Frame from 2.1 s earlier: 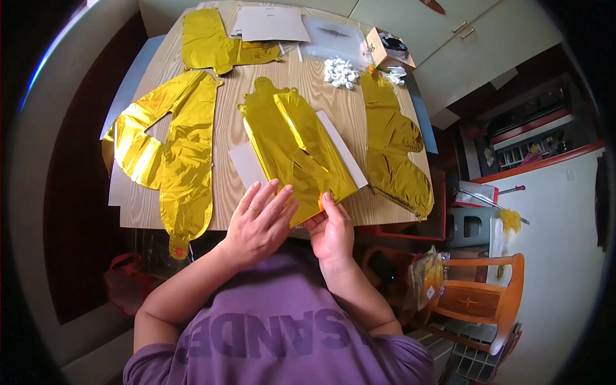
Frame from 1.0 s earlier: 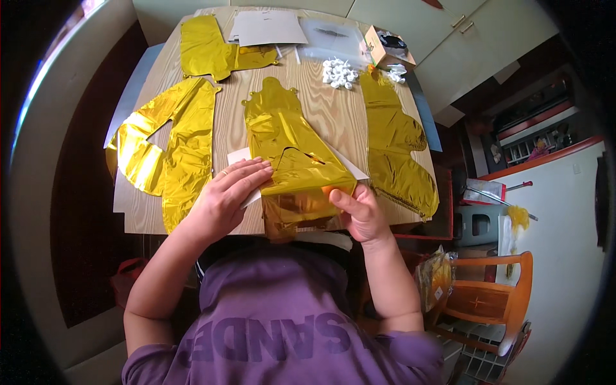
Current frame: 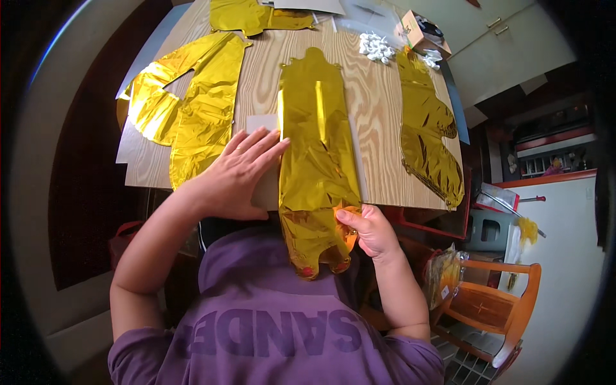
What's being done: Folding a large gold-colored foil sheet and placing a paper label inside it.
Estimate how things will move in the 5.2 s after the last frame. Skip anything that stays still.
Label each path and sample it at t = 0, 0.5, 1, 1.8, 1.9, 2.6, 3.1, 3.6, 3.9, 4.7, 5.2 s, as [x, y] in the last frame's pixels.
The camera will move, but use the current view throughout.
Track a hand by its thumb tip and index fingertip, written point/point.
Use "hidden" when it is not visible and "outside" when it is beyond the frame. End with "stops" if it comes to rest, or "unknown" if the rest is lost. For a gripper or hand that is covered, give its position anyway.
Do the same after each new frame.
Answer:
gold foil balloon sheet: [316, 159] [318, 156] [317, 156] [317, 144] [316, 144] [314, 138] [315, 135] [344, 82] [329, 98] [323, 112] [324, 111]
grey-white paper label card: [304, 162] [313, 159] [313, 156] [313, 155] [313, 155] [313, 156] [312, 155] [347, 88] [318, 131] [322, 135] [322, 135]
left hand: [260, 212]/[285, 139] [274, 205]/[294, 146] [285, 207]/[299, 156] [278, 209]/[299, 165] [276, 210]/[298, 167] [275, 207]/[295, 163] [273, 203]/[294, 166] [281, 99]/[312, 77] [280, 159]/[299, 140] [280, 188]/[301, 154] [298, 108]/[307, 73]
right hand: [339, 210]/[333, 208] [333, 211]/[325, 205] [333, 210]/[325, 205] [339, 205]/[342, 180] [338, 208]/[341, 183] [342, 203]/[346, 181] [350, 194]/[349, 182] [397, 134]/[394, 114] [358, 170]/[358, 155] [296, 213]/[295, 174] [304, 204]/[291, 170]

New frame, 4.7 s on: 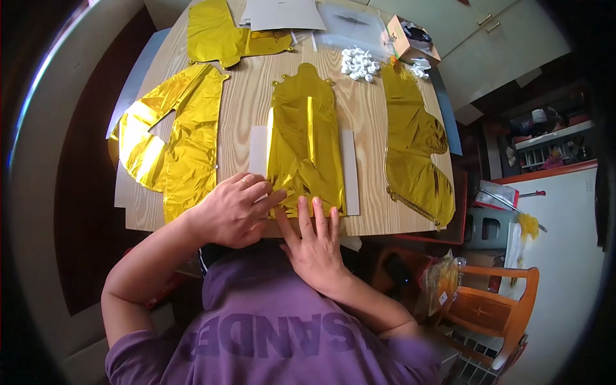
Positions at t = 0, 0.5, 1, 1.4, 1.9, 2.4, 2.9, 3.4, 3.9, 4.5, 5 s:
gold foil balloon sheet: [305, 146] [306, 145] [308, 151] [308, 134] [308, 142] [309, 158] [296, 152] [310, 160] [305, 157] [322, 201] [299, 231]
grey-white paper label card: [304, 171] [304, 171] [304, 171] [304, 171] [304, 171] [302, 188] [377, 137] [308, 199] [305, 202] [312, 244] [299, 273]
left hand: [267, 226]/[284, 194] [281, 141]/[289, 102] [322, 160]/[342, 129] [325, 180]/[331, 132] [317, 219]/[310, 170] [306, 245]/[309, 193] [289, 232]/[299, 193] [313, 243]/[308, 184] [298, 227]/[291, 173] [296, 266]/[297, 214] [259, 254]/[240, 229]
right hand: [286, 245]/[281, 211] [292, 237]/[277, 208] [293, 239]/[274, 210] [292, 241]/[285, 211] [352, 147]/[360, 131] [345, 157]/[349, 150] [407, 117]/[407, 111] [355, 180]/[365, 153] [311, 223]/[326, 180] [350, 252]/[341, 241] [333, 275]/[327, 264]

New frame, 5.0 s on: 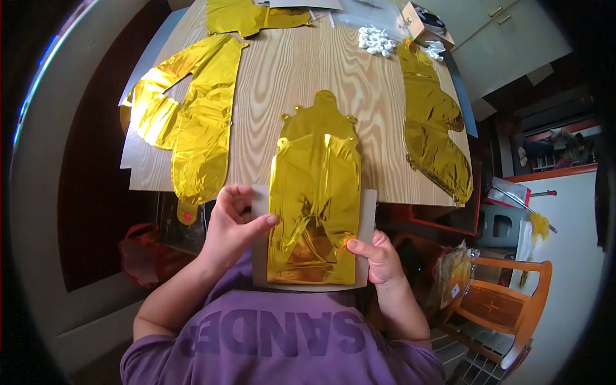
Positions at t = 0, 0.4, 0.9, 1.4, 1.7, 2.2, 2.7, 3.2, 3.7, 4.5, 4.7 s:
gold foil balloon sheet: [314, 193] [315, 205] [314, 210] [313, 248] [323, 184] [330, 164] [322, 172] [319, 174] [321, 168] [323, 163] [322, 162]
grey-white paper label card: [313, 239] [312, 249] [311, 254] [310, 265] [323, 191] [329, 170] [321, 178] [321, 177] [323, 173] [321, 168] [321, 166]
left hand: [270, 216]/[251, 191] [278, 216]/[256, 158] [270, 227]/[278, 200] [270, 246]/[260, 232] [278, 150]/[267, 138] [334, 180]/[333, 130] [329, 197]/[330, 142] [324, 132]/[312, 137] [324, 131]/[299, 122] [331, 186]/[321, 129] [330, 184]/[322, 128]
right hand: [349, 243]/[343, 232] [355, 221]/[359, 192] [360, 226]/[359, 204] [379, 248]/[378, 243] [360, 151]/[360, 154] [387, 165]/[406, 170] [362, 204]/[357, 208] [368, 206]/[364, 207] [363, 203]/[364, 205] [356, 170]/[373, 142] [318, 158]/[334, 122]

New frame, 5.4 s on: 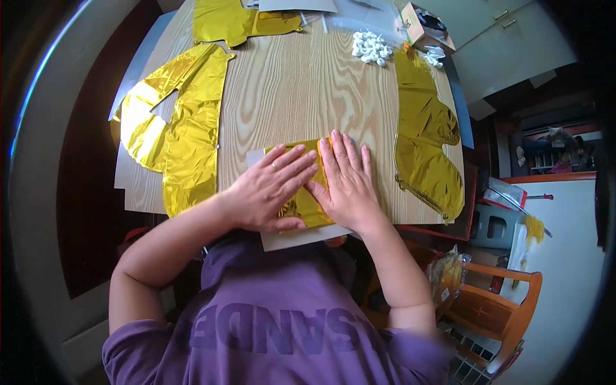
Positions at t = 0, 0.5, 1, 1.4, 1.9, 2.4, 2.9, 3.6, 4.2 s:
gold foil balloon sheet: [302, 188] [303, 173] [306, 172] [306, 172] [317, 171] [314, 169] [321, 163] [320, 152] [315, 162]
grey-white paper label card: [302, 194] [305, 181] [310, 179] [310, 179] [310, 179] [310, 179] [310, 179] [313, 183] [430, 184]
left hand: [304, 225]/[316, 162] [295, 252]/[315, 198] [340, 202]/[333, 145] [309, 184]/[287, 130] [305, 189]/[305, 139] [298, 180]/[302, 144] [283, 206]/[308, 152] [278, 157]/[301, 141] [286, 163]/[301, 143]
right hand: [310, 181]/[328, 138] [315, 169]/[335, 131] [316, 172]/[336, 131] [313, 168]/[336, 129] [358, 231]/[362, 215] [306, 209]/[307, 190] [315, 199]/[312, 188] [352, 229]/[356, 207] [498, 220]/[492, 205]

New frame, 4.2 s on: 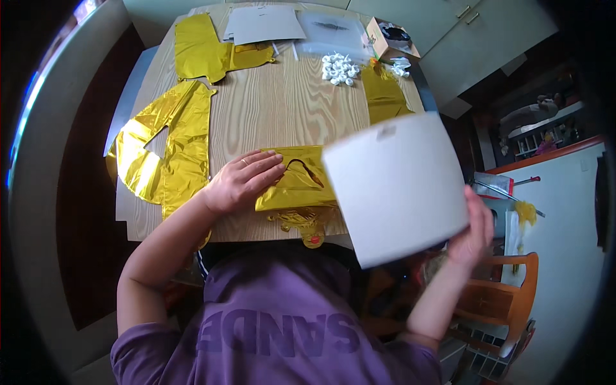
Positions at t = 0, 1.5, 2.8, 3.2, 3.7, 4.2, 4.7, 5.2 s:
grey-white paper label card: [399, 188] [282, 173] stops
left hand: [271, 187]/[283, 167] [259, 192]/[275, 174] [269, 157]/[275, 140] [269, 156]/[273, 140] [270, 153]/[265, 144] [268, 149]/[258, 145] [266, 146]/[257, 143] [267, 150]/[263, 131]
right hand: [474, 209]/[466, 197] [339, 170]/[345, 182] [318, 143]/[314, 138] [314, 142]/[312, 141] [308, 139]/[307, 141] [305, 135]/[306, 140] [299, 130]/[307, 138] [294, 122]/[301, 128]

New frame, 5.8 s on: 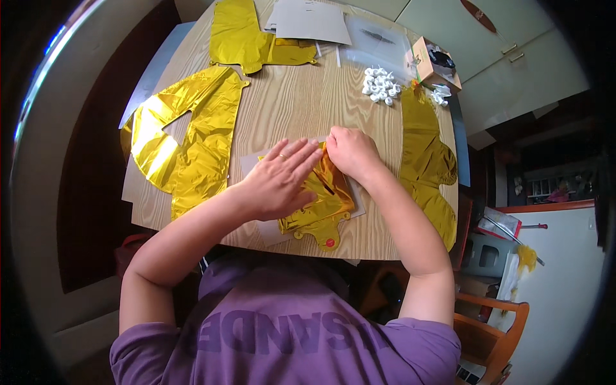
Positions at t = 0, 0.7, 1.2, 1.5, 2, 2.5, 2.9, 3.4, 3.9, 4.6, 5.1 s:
gold foil balloon sheet: [313, 193] [312, 190] [310, 192] [308, 190] [305, 191] [304, 189] [299, 192] [295, 188] [295, 188] [297, 192] [303, 192]
left hand: [307, 195]/[315, 149] [310, 203]/[314, 153] [308, 195]/[313, 152] [306, 194]/[312, 153] [299, 178]/[313, 151] [302, 194]/[309, 155] [296, 195]/[299, 150] [304, 227]/[287, 164] [266, 161]/[256, 143] [263, 164]/[259, 147] [281, 212]/[295, 175]
right hand: [330, 136]/[336, 142] [339, 168]/[337, 148] [322, 240]/[318, 216] [304, 247]/[304, 215] [303, 252]/[301, 217] [314, 217]/[320, 180] [296, 181]/[311, 142] stops

